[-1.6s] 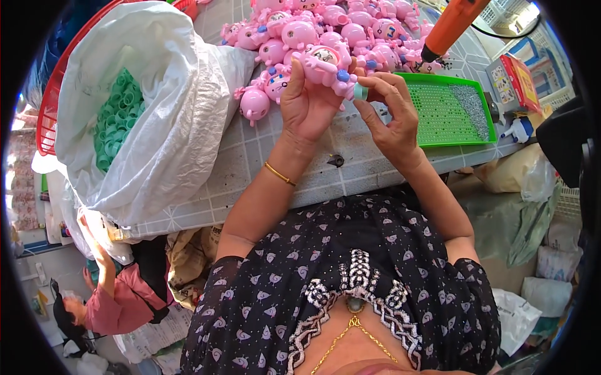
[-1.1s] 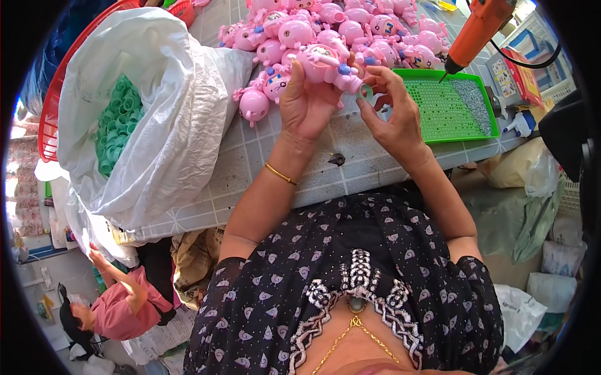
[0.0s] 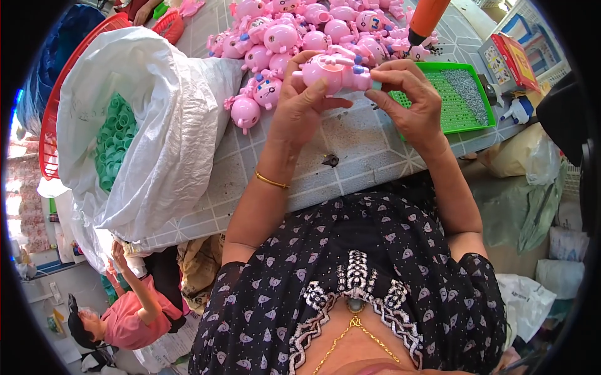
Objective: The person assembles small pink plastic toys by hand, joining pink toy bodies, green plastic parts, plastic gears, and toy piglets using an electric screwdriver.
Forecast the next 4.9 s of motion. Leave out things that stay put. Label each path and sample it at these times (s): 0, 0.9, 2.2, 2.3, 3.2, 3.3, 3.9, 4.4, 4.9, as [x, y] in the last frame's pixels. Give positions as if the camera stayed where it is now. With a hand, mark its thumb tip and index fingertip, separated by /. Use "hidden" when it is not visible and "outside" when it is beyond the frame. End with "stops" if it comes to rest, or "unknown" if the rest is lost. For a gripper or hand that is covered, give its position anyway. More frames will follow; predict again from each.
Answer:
pink plastic toy figure: [333, 73] [376, 114] [209, 231] [195, 253] hidden hidden hidden hidden hidden
green plastic cap: [377, 83] [417, 121] [232, 218] [210, 237] hidden hidden hidden hidden hidden
pink plastic toy figure: hidden [348, 66] [340, 67] [336, 67] [315, 95] [322, 90] [321, 99] [315, 92] [325, 101]
left hand: [319, 79]/[315, 52] [380, 141]/[371, 87] [222, 251]/[210, 218] [207, 266]/[193, 244] [287, 89]/[290, 77] [302, 72]/[313, 70] [318, 90]/[315, 84] [308, 94]/[303, 73] [329, 116]/[314, 75]
right hand: [369, 92]/[373, 76] [407, 73]/[391, 74] [349, 70]/[341, 48] [341, 66]/[336, 48] [326, 84]/[326, 88] [334, 86]/[333, 88] [351, 120]/[357, 97] [342, 116]/[351, 93] [350, 121]/[361, 96]

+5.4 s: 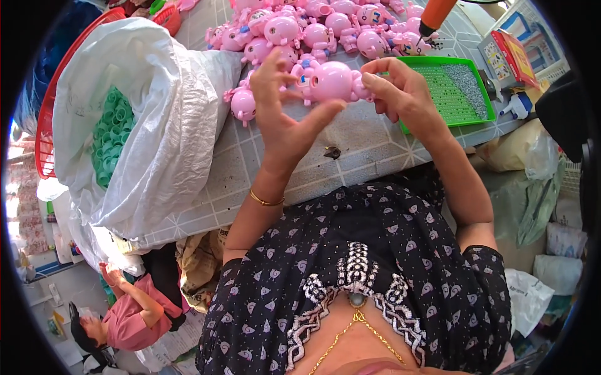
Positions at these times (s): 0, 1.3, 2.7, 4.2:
pink plastic toy figure: [338, 82] [350, 117] [345, 98] [352, 108]
left hand: [338, 99]/[284, 54] [336, 95]/[358, 104] [344, 119]/[332, 72] [362, 130]/[350, 85]
right hand: [366, 75]/[365, 79] [359, 91]/[353, 82] [373, 109]/[361, 93] [387, 95]/[367, 103]

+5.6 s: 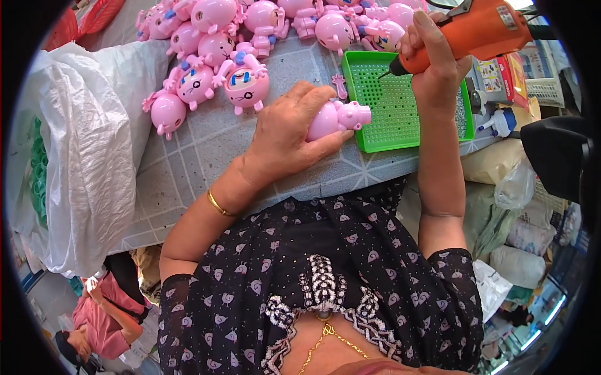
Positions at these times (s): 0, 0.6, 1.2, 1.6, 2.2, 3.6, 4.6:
orange electric screwdriver: [470, 37] [460, 40] [462, 48] [471, 47] [462, 73] [458, 68] [461, 55]
left hand: [344, 137]/[335, 96] [338, 140]/[334, 99] [339, 136]/[332, 96] [335, 129]/[332, 96] stops
right hand: [420, 21]/[425, 21] [422, 25]/[429, 24] [426, 32]/[433, 31] [447, 26]/[443, 32] [492, 56]/[473, 45] [435, 42]/[434, 70] [435, 34]/[440, 36]

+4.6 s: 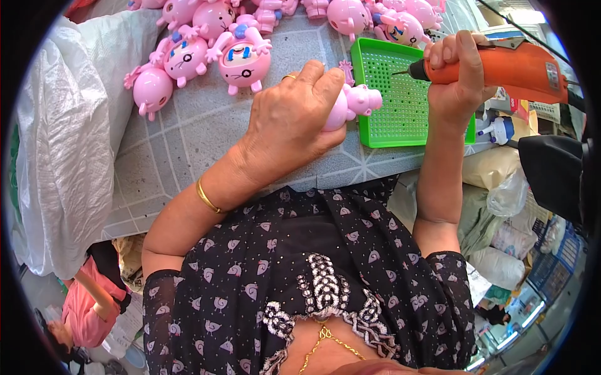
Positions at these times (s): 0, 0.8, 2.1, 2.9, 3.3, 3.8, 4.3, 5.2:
pink plastic toy figure: [347, 104] [347, 102] [348, 101] [321, 112] [344, 139] [354, 116] [345, 103] [345, 105]
orange electric screwdriver: [496, 68] [520, 116] [504, 157] [504, 92] [500, 92] [519, 109] [517, 115] [507, 100]
left hand: [338, 118]/[338, 81] [337, 120]/[337, 81] [339, 116]/[341, 75] [298, 117]/[340, 87] [336, 152]/[352, 114] [344, 142]/[357, 90] [340, 124]/[341, 78] [348, 124]/[339, 79]
right hand: [464, 38]/[467, 41] [545, 98]/[525, 84] [495, 123]/[476, 125] [474, 62]/[470, 61] [464, 64]/[461, 62] [509, 80]/[495, 78] [537, 108]/[518, 83] [511, 80]/[489, 62]

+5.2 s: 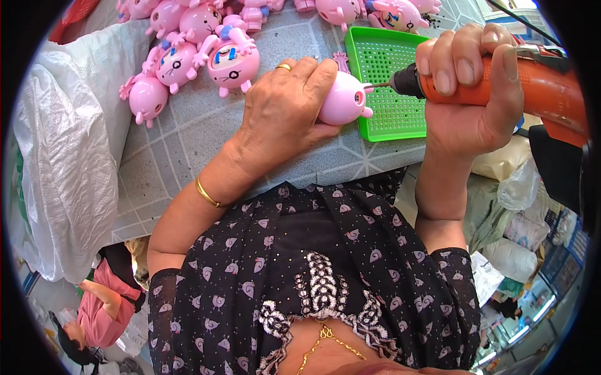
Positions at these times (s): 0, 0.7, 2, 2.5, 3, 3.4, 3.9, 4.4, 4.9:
orange electric screwdriver: [512, 84] [510, 70] [506, 83] [526, 105] [514, 107] [509, 102] [507, 98] stops
right hand: [516, 61]/[488, 41] [482, 39]/[459, 60] [474, 52]/[470, 57] [539, 91]/[519, 69] [535, 103]/[504, 67] [524, 93]/[489, 53] [522, 89]/[486, 50] [517, 84]/[480, 49] [502, 64]/[469, 55]

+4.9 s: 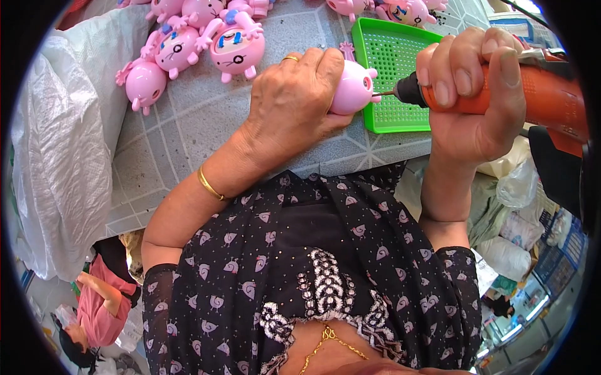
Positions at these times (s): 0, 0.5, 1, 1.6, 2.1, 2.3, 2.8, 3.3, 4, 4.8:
pink plastic toy figure: [349, 87] [346, 82] [342, 75] [293, 56] [274, 49] [269, 46] [237, 35] [181, 153] [174, 150] [202, 129]
orange electric screwdriver: [518, 94] [535, 126] [532, 73] outside stops
left hand: [348, 107]/[337, 60] [345, 100]/[331, 58] [346, 95]/[334, 43] [248, 30]/[314, 21] [235, 30]/[280, 16] [224, 24]/[279, 13] [163, 32]/outside [127, 143]/[175, 116] [143, 153]/[168, 122] [170, 148]/[197, 95]
right hand: [516, 63]/[485, 52] [489, 69]/[466, 92] [501, 33]/[496, 35] [352, 86]/[360, 39] [278, 83]/[307, 30] [274, 79]/[299, 27] [246, 101]/[278, 9] unknown

